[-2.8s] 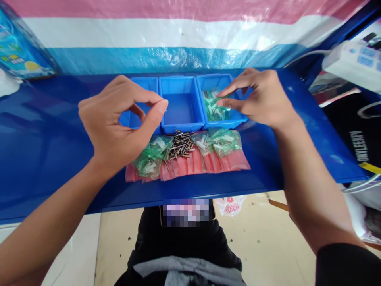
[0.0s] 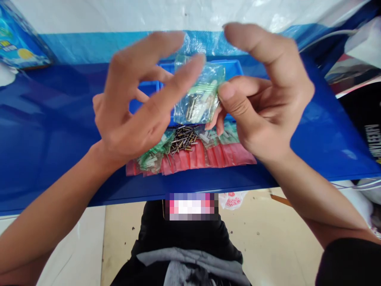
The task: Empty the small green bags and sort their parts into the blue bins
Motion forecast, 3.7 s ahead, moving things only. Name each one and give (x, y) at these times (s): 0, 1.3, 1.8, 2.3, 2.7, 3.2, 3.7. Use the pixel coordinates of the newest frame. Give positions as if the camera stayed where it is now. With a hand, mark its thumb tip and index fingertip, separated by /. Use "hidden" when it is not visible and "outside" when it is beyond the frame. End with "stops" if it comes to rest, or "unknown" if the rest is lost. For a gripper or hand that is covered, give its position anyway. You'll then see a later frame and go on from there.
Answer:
small green bag of parts: (198, 91) (222, 99) (222, 99) (222, 99) hidden hidden hidden
small green bag of parts: hidden (230, 132) (230, 132) (236, 116) (202, 100) (198, 115) (200, 104)
left hand: (168, 84)/(159, 68) (163, 88)/(172, 95) (157, 87)/(161, 98) unknown
right hand: (217, 93)/(210, 44) (234, 98)/(222, 96) unknown

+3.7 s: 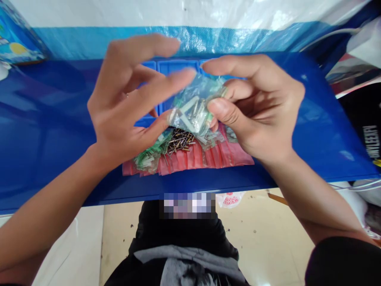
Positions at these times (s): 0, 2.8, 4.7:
small green bag of parts: (210, 138) (210, 109) (239, 51)
left hand: (122, 48)/(139, 62) (151, 109)/(143, 102) (153, 82)/(170, 43)
right hand: (209, 106)/(208, 72) (225, 104)/(212, 84) (235, 70)/(246, 33)

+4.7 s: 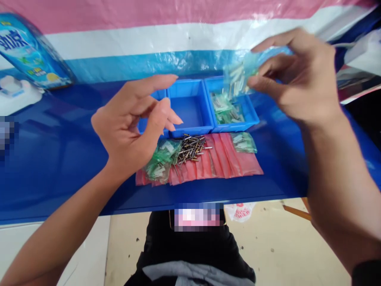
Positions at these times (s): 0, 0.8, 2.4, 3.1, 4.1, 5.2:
small green bag of parts: (241, 75) (226, 105) hidden hidden hidden hidden
small green bag of parts: (243, 143) (243, 143) (216, 96) (197, 117) (226, 101) hidden
small green bag of parts: hidden hidden hidden (167, 150) (167, 150) (200, 117)
left hand: (169, 104)/(186, 78) (145, 93)/(159, 82) (182, 112)/(169, 90) (177, 113)/(184, 117) (153, 84)/(149, 73) (184, 122)/(189, 116)
right hand: (238, 87)/(246, 57) (260, 158)/(235, 151) (220, 113)/(226, 75) (204, 126)/(197, 116) (187, 153)/(183, 149) (206, 125)/(198, 122)

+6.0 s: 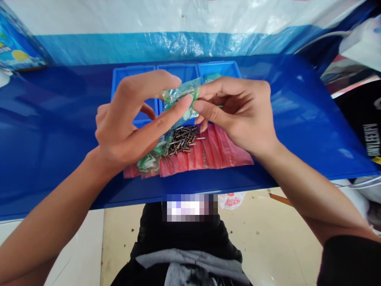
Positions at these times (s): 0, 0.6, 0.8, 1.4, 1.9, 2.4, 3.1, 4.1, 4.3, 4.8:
small green bag of parts: (182, 101) (177, 101) (177, 88) (244, 62) (220, 94) (220, 94) hidden hidden hidden hidden
small green bag of parts: hidden hidden hidden (155, 141) (155, 141) (155, 141) (186, 94) (173, 80) (179, 97) (190, 105)
left hand: (186, 117)/(185, 99) (170, 100)/(181, 96) (180, 106)/(178, 90) (148, 72)/(156, 64) (135, 69)/(145, 59) (136, 65)/(143, 58) (152, 100)/(168, 59) (167, 94)/(166, 92) (178, 104)/(172, 96) (182, 105)/(182, 112)
right hand: (194, 111)/(196, 105) (206, 99)/(205, 99) (201, 119)/(192, 81) (243, 45)/(254, 38) (217, 91)/(213, 83) (176, 173)/(172, 161) (210, 95)/(200, 90) (197, 116)/(199, 56) (196, 118)/(182, 97) (207, 111)/(194, 96)

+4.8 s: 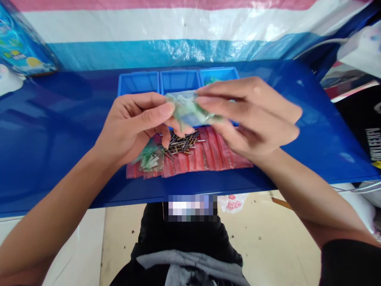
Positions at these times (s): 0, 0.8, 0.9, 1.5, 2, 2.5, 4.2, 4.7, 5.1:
small green bag of parts: (190, 110) (221, 101) (221, 101) (221, 101) (221, 101) (221, 101) hidden hidden hidden
small green bag of parts: (139, 146) (139, 146) (139, 146) (139, 146) (139, 146) (134, 139) (180, 85) (189, 102) (232, 62)
left hand: (183, 110)/(183, 116) (143, 72)/(155, 79) (140, 68)/(154, 78) (126, 62)/(145, 74) (124, 62)/(143, 73) (122, 60)/(141, 72) (167, 98)/(170, 101) (175, 101)/(178, 95) (165, 94)/(178, 86)
right hand: (207, 115)/(193, 102) (221, 111)/(221, 97) (221, 109)/(220, 96) (163, 192)/(146, 170) (156, 199)/(143, 159) (152, 184)/(141, 147) unknown

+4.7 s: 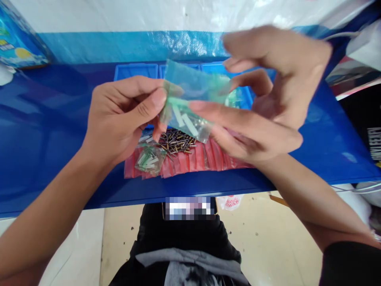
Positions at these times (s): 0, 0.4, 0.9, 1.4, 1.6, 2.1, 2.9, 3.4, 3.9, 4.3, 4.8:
small green bag of parts: (192, 99) (238, 55) (230, 99) (227, 100) (227, 100) (227, 100) hidden hidden hidden hidden hidden
small green bag of parts: (150, 160) (150, 160) (150, 160) (150, 160) (150, 160) (150, 160) (179, 101) (189, 111) (183, 99) (208, 81) (199, 98)
left hand: (175, 98)/(179, 92) (165, 91)/(179, 81) (163, 90)/(173, 85) (164, 91)/(175, 89) (164, 90)/(176, 88) (144, 70)/(159, 69) (163, 97)/(176, 63) (181, 115)/(182, 115) (171, 97)/(174, 76) (174, 104)/(187, 91) (175, 104)/(178, 122)

